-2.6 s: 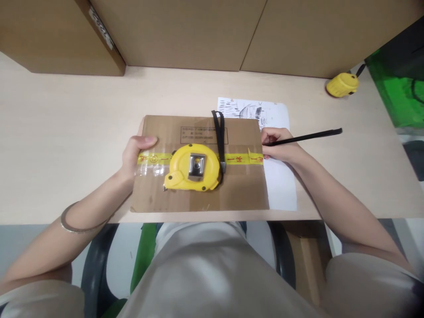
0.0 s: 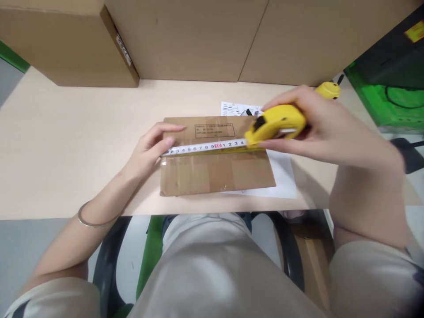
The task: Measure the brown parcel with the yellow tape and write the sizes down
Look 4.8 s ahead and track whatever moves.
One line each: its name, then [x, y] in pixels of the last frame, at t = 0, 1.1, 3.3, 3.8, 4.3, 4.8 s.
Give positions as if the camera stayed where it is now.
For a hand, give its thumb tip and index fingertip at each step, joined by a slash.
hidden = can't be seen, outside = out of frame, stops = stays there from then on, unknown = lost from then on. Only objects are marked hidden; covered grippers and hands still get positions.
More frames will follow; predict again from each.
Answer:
brown cardboard parcel with yellow tape: [216, 156] [216, 156] [232, 164] [240, 156] [230, 159] [220, 161]
yellow tape measure with black strap: [278, 125] hidden [204, 129] [216, 126] [228, 123] [226, 110]
left hand: [173, 136]/[181, 130] [245, 245]/[244, 190] [191, 196]/[164, 138] [189, 203]/[173, 144] unknown

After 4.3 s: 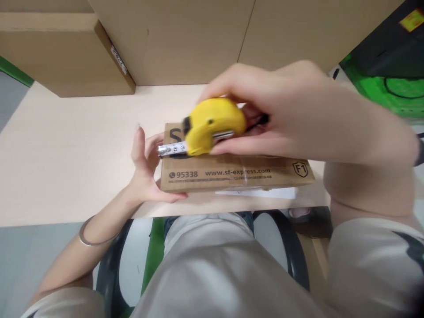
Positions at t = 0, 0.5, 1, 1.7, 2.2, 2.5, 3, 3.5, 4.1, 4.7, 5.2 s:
brown cardboard parcel with yellow tape: [223, 159] [214, 162] [214, 157] [209, 159] stops
yellow tape measure with black strap: [214, 125] [209, 112] [208, 146] stops
black pen: hidden hidden hidden [279, 100] [302, 136] [298, 129] [298, 128] [299, 126] [301, 126] [303, 126] [304, 126]
right hand: [217, 151]/[202, 113] [193, 134]/[198, 92] [246, 102]/[259, 109] [264, 124]/[263, 133] [254, 145]/[265, 141] [251, 145]/[266, 145] [250, 145]/[266, 145] [250, 144]/[268, 145] [251, 144]/[268, 145] [253, 143]/[269, 144] [254, 141]/[270, 143]

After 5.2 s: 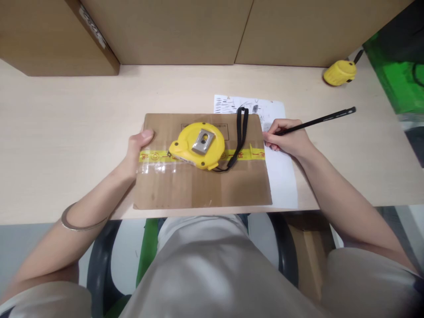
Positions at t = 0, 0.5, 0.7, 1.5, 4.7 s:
yellow tape measure with black strap: [200, 146] [200, 146] [200, 146] [205, 143] [246, 198]
black pen: [313, 122] [313, 121] [311, 118] hidden [241, 114]
left hand: [151, 129]/[170, 133] [152, 129]/[172, 135] [151, 129]/[171, 133] [149, 124]/[165, 127] [213, 252]/[214, 214]
right hand: [255, 136]/[272, 140] [253, 137]/[271, 140] [254, 137]/[273, 140] [185, 156]/[201, 133] [253, 210]/[233, 209]

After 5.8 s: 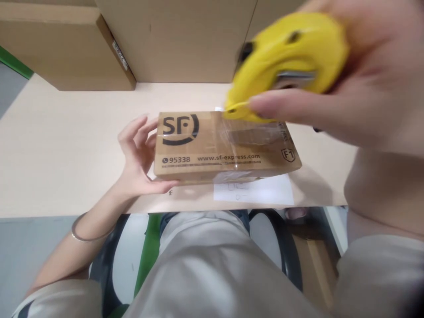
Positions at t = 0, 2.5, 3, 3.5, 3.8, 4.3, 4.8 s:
brown cardboard parcel with yellow tape: [225, 146] hidden hidden [215, 163] [213, 163] [204, 164] [201, 166]
yellow tape measure with black strap: [290, 66] [209, 130] [196, 160] stops
black pen: [241, 116] [241, 116] [241, 116] [242, 114] [302, 144] [291, 137] [296, 136]
white paper sheet with scribbles: [255, 188] [255, 188] [255, 188] [255, 188] [255, 188] [255, 188] [276, 155]

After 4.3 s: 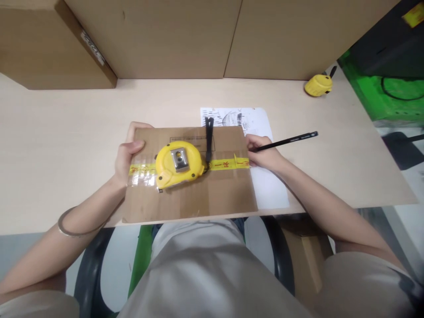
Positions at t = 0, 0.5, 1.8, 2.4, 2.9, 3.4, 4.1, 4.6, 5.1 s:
black pen: [284, 142] [289, 141] [283, 130] [284, 130] [283, 129] [284, 128] [285, 129] [283, 127] [260, 122]
white paper sheet with scribbles: [263, 172] [264, 168] [259, 164] stops
right hand: [234, 155]/[249, 153] [240, 155]/[253, 151] [240, 148]/[256, 152] [241, 147]/[256, 150] [241, 148]/[256, 149] [242, 147]/[256, 149] [241, 147]/[258, 149] [245, 147]/[259, 148] [246, 139]/[263, 149]

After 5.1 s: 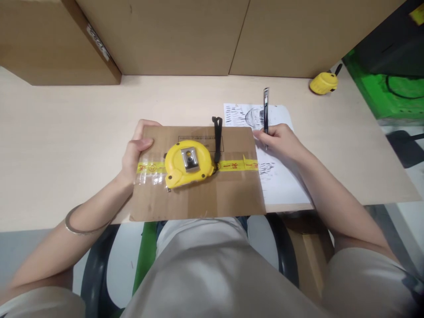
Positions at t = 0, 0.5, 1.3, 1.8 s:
yellow tape measure with black strap: [189, 163] [189, 163] [142, 151] [306, 153]
black pen: [266, 118] [249, 128] stops
left hand: [153, 140]/[158, 131] [133, 142]/[163, 136] [101, 125]/[145, 130] [154, 155]/[168, 138]
right hand: [252, 136]/[268, 146] [236, 141]/[231, 121] [132, 175]/[122, 138] [278, 170]/[285, 139]

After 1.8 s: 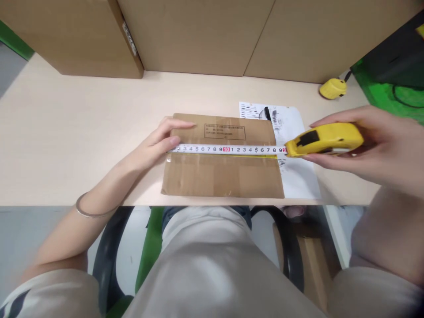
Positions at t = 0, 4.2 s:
brown cardboard parcel with yellow tape: [224, 156] [241, 141]
left hand: [179, 140]/[191, 126] [185, 184]/[181, 127]

